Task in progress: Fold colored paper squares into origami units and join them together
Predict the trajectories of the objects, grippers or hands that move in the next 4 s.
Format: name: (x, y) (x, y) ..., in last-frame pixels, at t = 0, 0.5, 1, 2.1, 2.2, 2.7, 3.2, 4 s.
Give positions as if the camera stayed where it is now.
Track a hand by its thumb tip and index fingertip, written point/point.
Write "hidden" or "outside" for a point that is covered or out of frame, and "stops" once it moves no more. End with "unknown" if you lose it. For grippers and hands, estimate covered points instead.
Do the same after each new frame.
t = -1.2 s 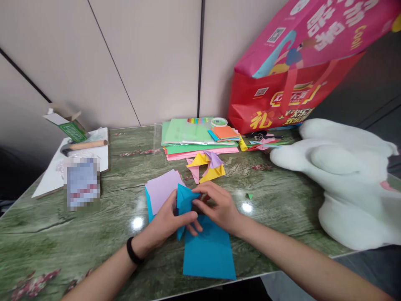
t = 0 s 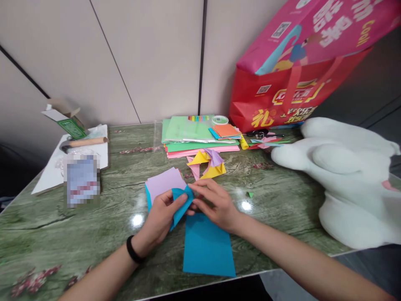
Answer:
blue folded origami unit: (182, 201) (184, 202) (186, 207) (191, 214) (190, 214) (190, 215) (185, 221) (186, 213)
left hand: (191, 197)/(191, 199) (192, 199)/(191, 199) (190, 200)/(186, 195) (190, 201)/(189, 201) (191, 202)/(189, 201) (190, 202)/(188, 197) (191, 204)/(189, 205) (182, 201)/(192, 201)
right hand: (197, 200)/(188, 186) (195, 204)/(189, 193) (194, 205)/(188, 190) (194, 203)/(190, 196) (193, 204)/(191, 198) (194, 203)/(190, 199) (193, 205)/(189, 202) (198, 198)/(196, 199)

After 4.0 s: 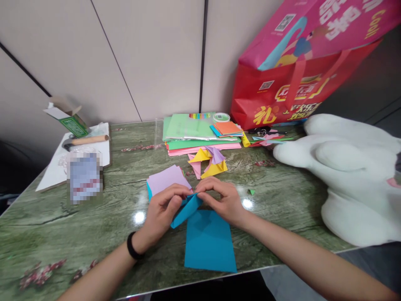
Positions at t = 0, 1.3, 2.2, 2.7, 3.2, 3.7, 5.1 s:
blue folded origami unit: (187, 209) (186, 200) (190, 188) (189, 192) (193, 195) (191, 197) (193, 186)
left hand: (183, 197)/(193, 198) (192, 202)/(196, 200) (179, 205)/(190, 201) (194, 203)/(186, 181) (192, 199)/(190, 196) (191, 196)/(189, 204) (197, 206)/(194, 187)
right hand: (199, 194)/(197, 195) (196, 200)/(194, 199) (202, 184)/(203, 184) (198, 194)/(205, 192) (198, 199)/(205, 202) (198, 203)/(195, 207) (200, 188)/(198, 186)

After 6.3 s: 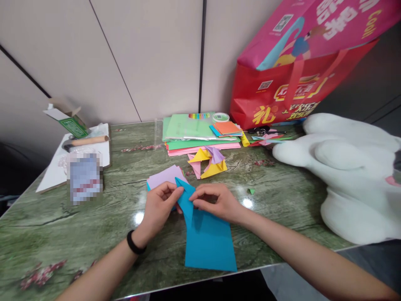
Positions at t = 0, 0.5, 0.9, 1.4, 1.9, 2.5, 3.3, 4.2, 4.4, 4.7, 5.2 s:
blue folded origami unit: (187, 201) (188, 175) (205, 154) stops
blue paper square: (210, 239) (210, 239) (210, 239) (207, 233) (191, 210) (186, 196) (181, 186) (193, 191) stops
small green paper scrap: (251, 191) (251, 191) (251, 191) (251, 191) (251, 191) (254, 204) hidden hidden hidden hidden hidden
left hand: (185, 189)/(181, 195) (184, 188)/(181, 188) (203, 231)/(205, 202) (198, 218)/(202, 202) (186, 190)/(185, 189) (175, 181)/(176, 187) (168, 177)/(165, 186) (187, 192)/(185, 185) (187, 192)/(184, 178) stops
right hand: (194, 204)/(191, 204) (200, 190)/(197, 189) (210, 170)/(208, 161) (203, 181)/(199, 180) (197, 189)/(196, 190) (258, 217)/(263, 223) (201, 199)/(195, 181) (199, 193)/(198, 177) stops

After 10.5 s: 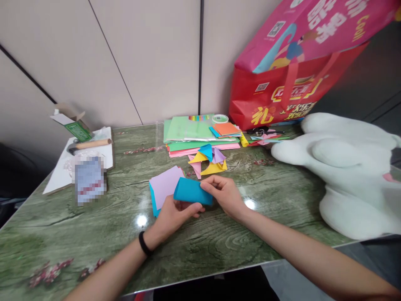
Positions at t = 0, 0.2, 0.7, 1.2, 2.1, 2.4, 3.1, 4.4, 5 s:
blue paper square: (194, 192) (192, 194) (196, 192) (197, 192) (200, 190) (199, 196) (197, 205) (195, 193) (190, 189)
left hand: (204, 204)/(201, 202) (201, 199)/(199, 201) (196, 197)/(195, 197) (195, 197)/(195, 195) (193, 193)/(193, 195) (192, 193)/(188, 176) (192, 198)/(198, 195) (184, 190)/(188, 187) (180, 187)/(184, 184)
right hand: (201, 184)/(200, 188) (199, 186)/(199, 190) (201, 185)/(202, 188) (202, 184)/(203, 188) (204, 182)/(204, 185) (201, 188)/(201, 191) (198, 195)/(198, 198) (197, 204)/(201, 195) (198, 192)/(199, 191)

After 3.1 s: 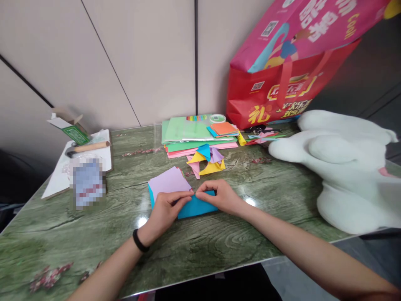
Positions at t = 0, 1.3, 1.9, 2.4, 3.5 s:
blue paper square: (195, 205) (193, 193) (189, 189) (188, 188) (195, 209)
left hand: (191, 198)/(196, 195) (182, 191)/(187, 187) (179, 187)/(183, 184) (180, 186)/(181, 181) (191, 194)/(191, 199)
right hand: (196, 195)/(197, 198) (196, 204)/(200, 195) (196, 192)/(198, 191) (201, 181)/(203, 181) (193, 198)/(194, 201)

